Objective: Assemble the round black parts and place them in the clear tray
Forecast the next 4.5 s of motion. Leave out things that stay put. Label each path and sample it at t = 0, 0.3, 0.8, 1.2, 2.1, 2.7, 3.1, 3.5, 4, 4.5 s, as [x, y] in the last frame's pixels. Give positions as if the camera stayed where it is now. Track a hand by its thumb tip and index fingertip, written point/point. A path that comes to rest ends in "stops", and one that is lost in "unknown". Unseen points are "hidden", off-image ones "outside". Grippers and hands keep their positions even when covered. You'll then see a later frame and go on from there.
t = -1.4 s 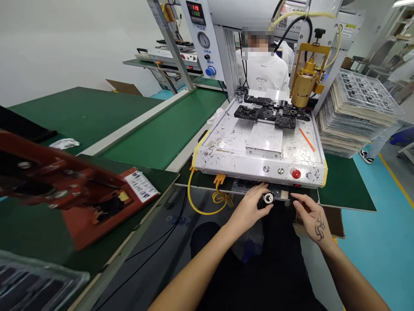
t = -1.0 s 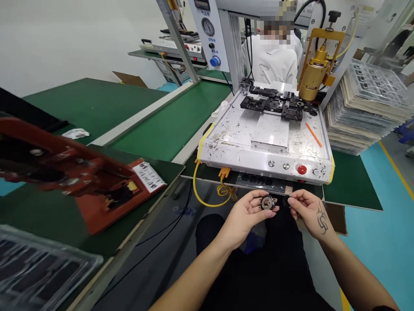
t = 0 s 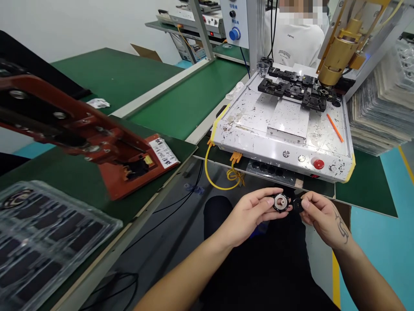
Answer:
round black watch case: [281, 203] [281, 203] [280, 204] [281, 204] [284, 207] [284, 210] [286, 211] [283, 207] stops
round black cover: [298, 204] [297, 203] [296, 203] [291, 205] [307, 214] [309, 217] [308, 216] [301, 209] [283, 205] [283, 205]
left hand: [278, 200]/[284, 191] [277, 200]/[283, 191] [276, 201]/[283, 191] [277, 202]/[284, 192] [288, 223]/[285, 195] [288, 226]/[285, 201] [289, 229]/[285, 202] [289, 222]/[284, 196] [283, 207]/[287, 195] [283, 207]/[287, 196]
right hand: [302, 200]/[304, 210] [301, 199]/[304, 208] [300, 199]/[301, 208] [295, 199]/[296, 209] [312, 212]/[313, 219] [314, 215]/[314, 221] [313, 212]/[313, 220] [307, 206]/[307, 212] [289, 203]/[292, 211] [287, 203]/[291, 210]

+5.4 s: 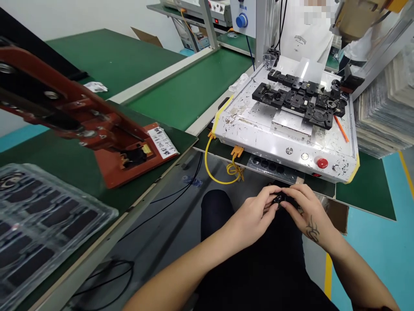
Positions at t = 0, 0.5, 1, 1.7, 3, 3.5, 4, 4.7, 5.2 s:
round black watch case: [10, 181] [10, 181] [10, 181] [10, 181] [10, 181] outside [134, 155] [299, 159] [365, 142]
left hand: [280, 206]/[284, 189] [277, 200]/[274, 188] [274, 203]/[275, 197] [272, 202]/[274, 200] outside outside [123, 166]/[124, 169] [311, 172]/[313, 173] [330, 111]/[328, 101]
right hand: [283, 205]/[278, 195] [281, 195]/[280, 191] [278, 200]/[275, 195] [276, 199]/[276, 199] [269, 206]/[265, 201] unknown

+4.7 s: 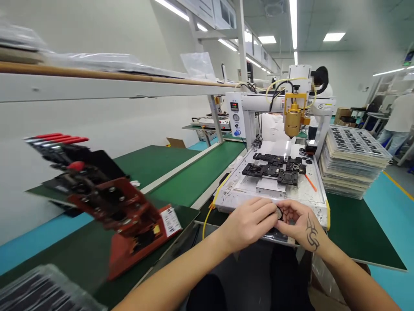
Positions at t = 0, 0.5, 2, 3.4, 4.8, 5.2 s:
round black watch case: hidden [297, 163] [264, 172] [267, 251] stops
round black watch case: [279, 213] [323, 187] [293, 166] hidden hidden hidden
left hand: [277, 220]/[280, 220] [298, 170]/[295, 163] [266, 180]/[268, 168] [265, 261]/[271, 249] [264, 246]/[270, 240] [265, 251]/[272, 242]
right hand: [273, 223]/[274, 209] [322, 192]/[323, 184] [293, 165]/[296, 166] [275, 245]/[270, 247] [287, 246]/[292, 258] [284, 249]/[290, 262]

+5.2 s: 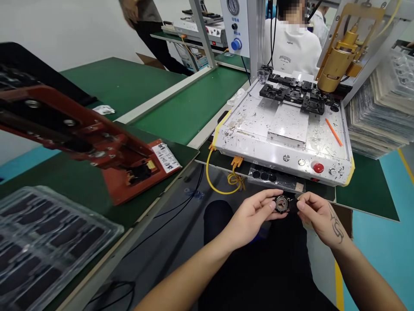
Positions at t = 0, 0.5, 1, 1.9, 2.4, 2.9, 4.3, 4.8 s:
round black watch case: [281, 204] [283, 206] [285, 207] [282, 199] [280, 202] [281, 204] outside outside
round black cover: [293, 205] [284, 205] [285, 206] [282, 198] [280, 201] [281, 203] outside outside
left hand: [280, 203]/[284, 193] [282, 205]/[287, 195] [284, 207]/[288, 196] [280, 205]/[278, 192] [278, 210]/[279, 202] [278, 211]/[280, 208] outside outside
right hand: [297, 201]/[300, 210] [289, 203]/[293, 212] [289, 204]/[293, 213] [284, 201]/[286, 202] [281, 205]/[281, 204] [282, 207]/[282, 206] [264, 207]/[264, 194] unknown

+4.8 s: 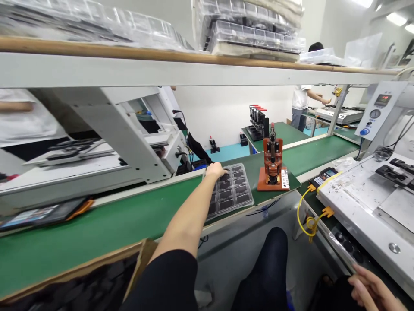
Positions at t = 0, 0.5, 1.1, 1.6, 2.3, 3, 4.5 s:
round black watch case: hidden hidden hidden hidden outside outside [350, 255]
round black watch case: [223, 172] [278, 175] outside outside outside outside hidden
left hand: [231, 163]/[227, 161] [278, 174]/[274, 171] [399, 251]/outside outside outside outside [346, 265]/[356, 260]

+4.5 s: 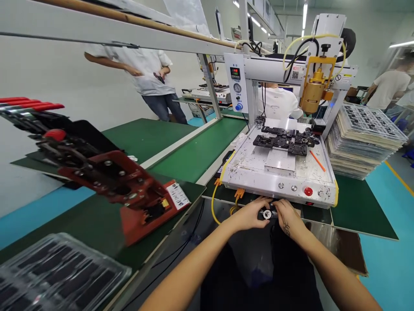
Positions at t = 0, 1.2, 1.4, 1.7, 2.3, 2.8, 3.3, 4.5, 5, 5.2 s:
round black watch case: [267, 214] [272, 211] [273, 216] [273, 223] [275, 227] [276, 228] [277, 229] [273, 222] stops
round black cover: hidden [299, 218] [293, 216] [287, 219] [288, 226] [277, 227] [277, 228] [273, 221] stops
left hand: [267, 223]/[271, 214] [273, 218]/[275, 208] [275, 225]/[274, 210] [278, 230]/[273, 215] [271, 224]/[275, 216] [273, 227]/[277, 217] [275, 229]/[279, 218] [274, 229]/[272, 221] [273, 231]/[275, 226] [273, 230]/[275, 229]
right hand: [278, 209]/[269, 208] [300, 216]/[298, 214] [294, 216]/[293, 214] [289, 216]/[291, 218] [290, 221]/[294, 232] [281, 225]/[285, 234] [282, 225]/[285, 234] [276, 222]/[277, 222] [275, 226]/[276, 226] [276, 225]/[275, 226]

